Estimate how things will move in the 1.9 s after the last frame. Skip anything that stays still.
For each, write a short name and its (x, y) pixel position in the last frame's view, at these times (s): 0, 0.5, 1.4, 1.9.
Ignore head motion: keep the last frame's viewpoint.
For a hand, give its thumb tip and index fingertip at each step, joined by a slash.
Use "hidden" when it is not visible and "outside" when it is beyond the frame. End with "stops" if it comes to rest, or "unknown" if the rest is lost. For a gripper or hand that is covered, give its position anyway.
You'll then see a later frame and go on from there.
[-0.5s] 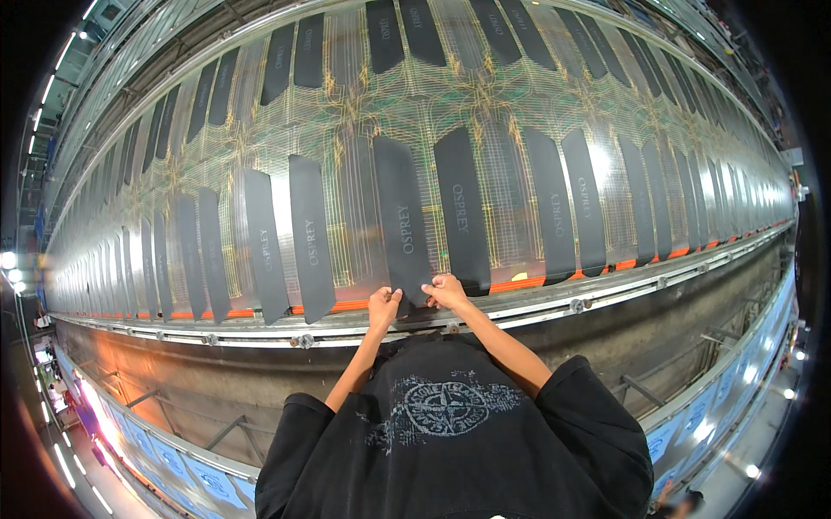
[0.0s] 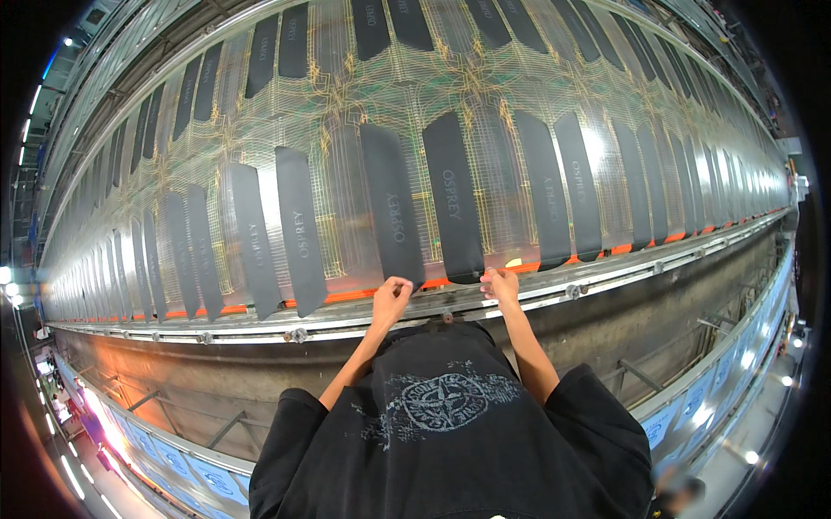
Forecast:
dark gray OSPREY fabric strip: (453, 197) (451, 197) (450, 189) (444, 142)
left hand: (410, 285)/(406, 286) (446, 282)/(447, 285) (457, 260)/(453, 268) (425, 162)/(434, 177)
right hand: (489, 268)/(488, 273) (484, 271)/(482, 275) (489, 252)/(478, 273) (471, 136)/(463, 154)

